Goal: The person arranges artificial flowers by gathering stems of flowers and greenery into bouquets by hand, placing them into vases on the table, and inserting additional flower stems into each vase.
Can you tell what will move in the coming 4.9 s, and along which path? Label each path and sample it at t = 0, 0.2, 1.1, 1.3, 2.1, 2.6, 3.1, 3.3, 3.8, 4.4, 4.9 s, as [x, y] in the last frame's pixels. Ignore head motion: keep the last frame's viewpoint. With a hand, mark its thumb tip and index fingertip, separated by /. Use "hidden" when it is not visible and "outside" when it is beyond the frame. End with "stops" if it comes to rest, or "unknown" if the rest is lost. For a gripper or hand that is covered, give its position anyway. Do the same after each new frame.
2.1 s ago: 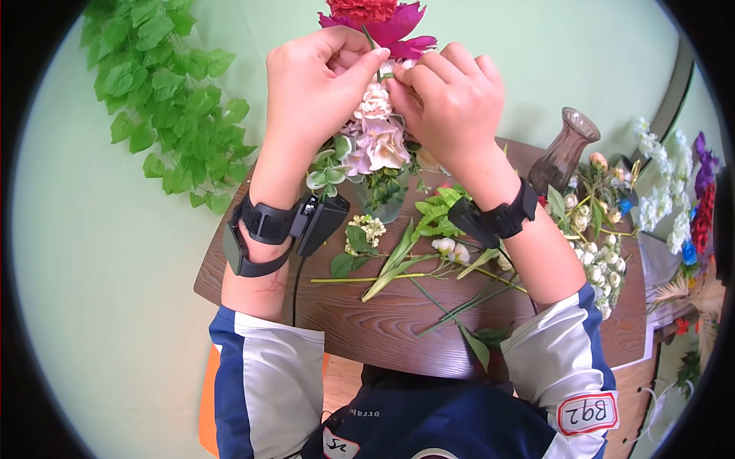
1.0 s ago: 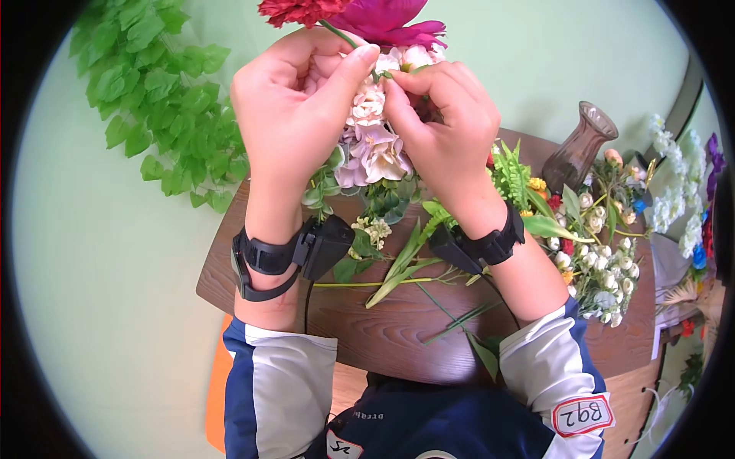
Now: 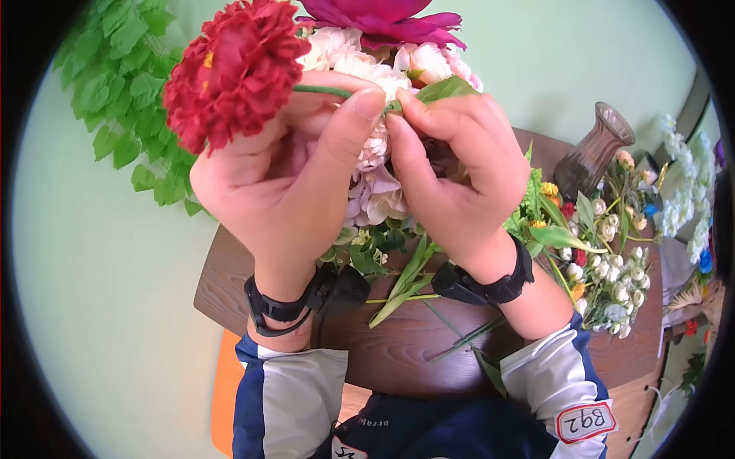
glass vase with pink and magenta bouquet: [373, 178] [373, 178] [373, 178] [373, 178] [373, 178] [373, 178] [373, 178] [373, 178] [373, 178] [373, 178] [407, 143]
red flower with yellow center and leaf: [235, 75] [257, 89] [232, 117] [229, 116] [434, 4] [432, 15] [434, 32] [423, 25] [482, 12] stops
left hand: [359, 99]/[351, 96] [370, 107]/[362, 102] [382, 124]/[365, 119] [379, 124]/[364, 120] [396, 53]/[393, 39] [379, 48]/outside [391, 47]/[456, 25] [381, 57]/[460, 7] [243, 170]/[231, 157] [399, 208]/[361, 165] [383, 212]/[358, 177]
right hand: [398, 119]/[412, 113] [399, 125]/[416, 106] [402, 132]/[411, 118] [401, 132]/[410, 118] [443, 105]/[466, 73] [550, 160]/[566, 140] [625, 221]/[632, 212] [631, 221]/[635, 215] [687, 228]/[681, 222] [569, 241]/[571, 237] [572, 222]/[577, 213]

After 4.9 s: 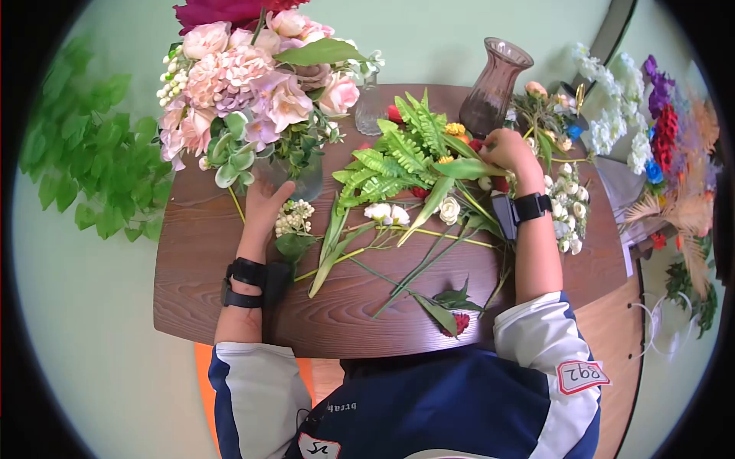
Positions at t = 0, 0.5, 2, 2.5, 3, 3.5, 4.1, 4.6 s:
glass vase with pink and magenta bouquet: [266, 101] [268, 104] [219, 97] [209, 102] [213, 103] [223, 96] [221, 95] [216, 93]
small red flower with long stem: [475, 146] [475, 156] [482, 58] [623, 86] hidden outside outside outside
right hand: [485, 153]/[489, 144] [485, 176]/[484, 159] [421, 128]/[434, 139] [508, 84]/[505, 68] unknown

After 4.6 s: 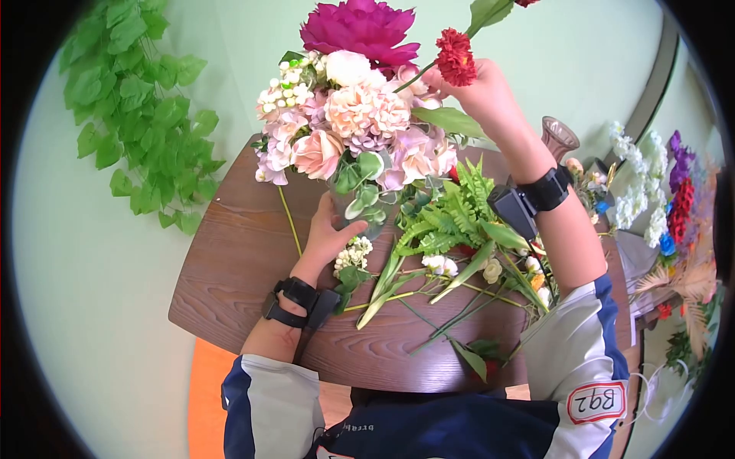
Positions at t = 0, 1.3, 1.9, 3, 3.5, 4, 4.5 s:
small red flower with long stem: [505, 7] [472, 23] [478, 39] [467, 55] [469, 53] [469, 51] [475, 61]
right hand: [426, 76]/[422, 75] [433, 73]/[440, 73] [443, 56]/[444, 62] [429, 82]/[426, 73] [450, 81]/[447, 72] [470, 73]/[455, 78] [429, 81]/[429, 84]

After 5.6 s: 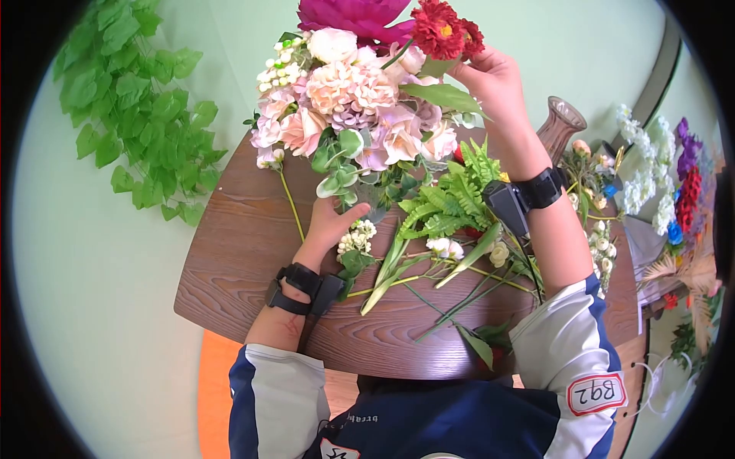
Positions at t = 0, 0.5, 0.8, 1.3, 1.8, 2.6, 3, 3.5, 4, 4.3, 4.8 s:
white blossoms on yellow-green stem: [288, 195] [288, 195] [288, 195] [288, 195] [288, 195] [292, 204] [285, 195] [118, 160] [182, 27] [229, 14] outside
left hand: [366, 210]/[343, 173] [365, 210]/[342, 172] [367, 208]/[343, 174] [367, 203]/[344, 171] [349, 198]/[330, 176] [300, 199]/[283, 202] [282, 193]/[284, 189] [102, 143]/[111, 154] [271, 22]/[254, 43] [312, 36]/[297, 52] [276, 3]/[285, 3]
right hand: [443, 58]/[437, 48] [438, 66]/[430, 57] [441, 74]/[434, 66] [482, 151]/[477, 150] [476, 279]/[472, 257] [465, 234]/[473, 226] [464, 239]/[470, 225] [466, 239]/[478, 226] [461, 249]/[468, 234] [457, 255]/[463, 240] [454, 254]/[465, 241]

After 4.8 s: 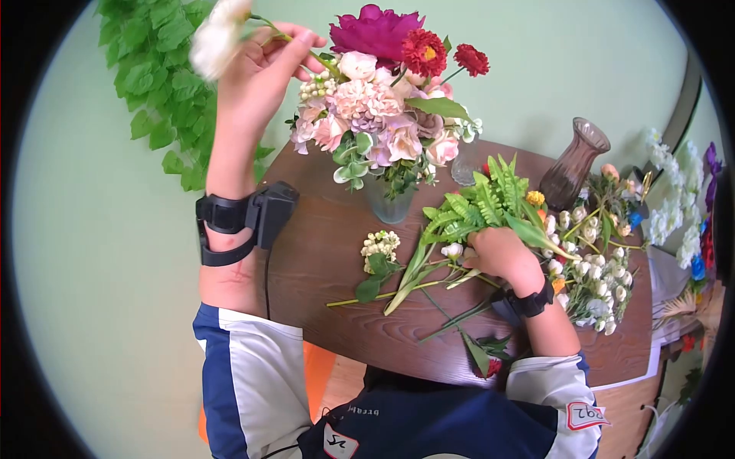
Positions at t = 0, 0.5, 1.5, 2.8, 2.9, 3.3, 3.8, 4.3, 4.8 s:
glass vase with pink and magenta bouquet: [379, 118] [379, 118] [379, 118] [381, 116] [380, 116] [375, 120] [367, 129] stops
red flower with yellow center and leaf: [424, 53] [424, 53] [424, 53] [424, 53] [424, 53] [424, 53] [424, 53] [424, 53] [448, 25]
white blossoms on yellow-green stem: [281, 34] [277, 26] [349, 68] hidden hidden [364, 78] stops
left hand: [309, 37]/[318, 35] [269, 11]/[282, 9] [323, 93]/[327, 71] [343, 166]/[348, 164] [345, 168]/[349, 169] [337, 150]/[339, 139] [333, 181]/[338, 174] [339, 170]/[339, 162] [344, 166]/[341, 157]
right hand: [468, 263]/[480, 253] [466, 264]/[479, 253] [465, 262]/[477, 250] [459, 261]/[472, 245] [458, 261]/[472, 245] [459, 261]/[473, 246] [459, 261]/[472, 244] [480, 138]/[483, 137] [426, 24]/[435, 39]

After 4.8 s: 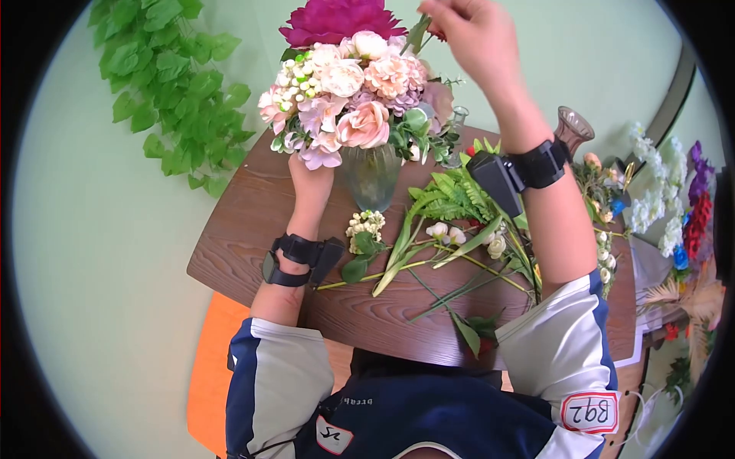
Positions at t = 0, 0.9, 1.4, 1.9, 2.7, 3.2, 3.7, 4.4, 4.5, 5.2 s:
red flower with yellow center and leaf: [450, 7] [479, 9] [441, 17] [407, 20] [427, 56] [375, 29] [365, 30] [374, 31] [374, 31] [368, 33]
left hand: [332, 144]/[329, 135] [380, 168]/[352, 130] [373, 178]/[342, 139] [367, 181]/[346, 142] stops
right hand: [427, 5]/[434, 20] [426, 33]/[448, 36] [408, 57]/[421, 57] [403, 52]/[404, 49] [416, 72]/[407, 59] [398, 78]/[393, 66] [387, 54]/[383, 51] [447, 71]/[429, 67] [452, 68]/[431, 63] [368, 56]/[379, 59]

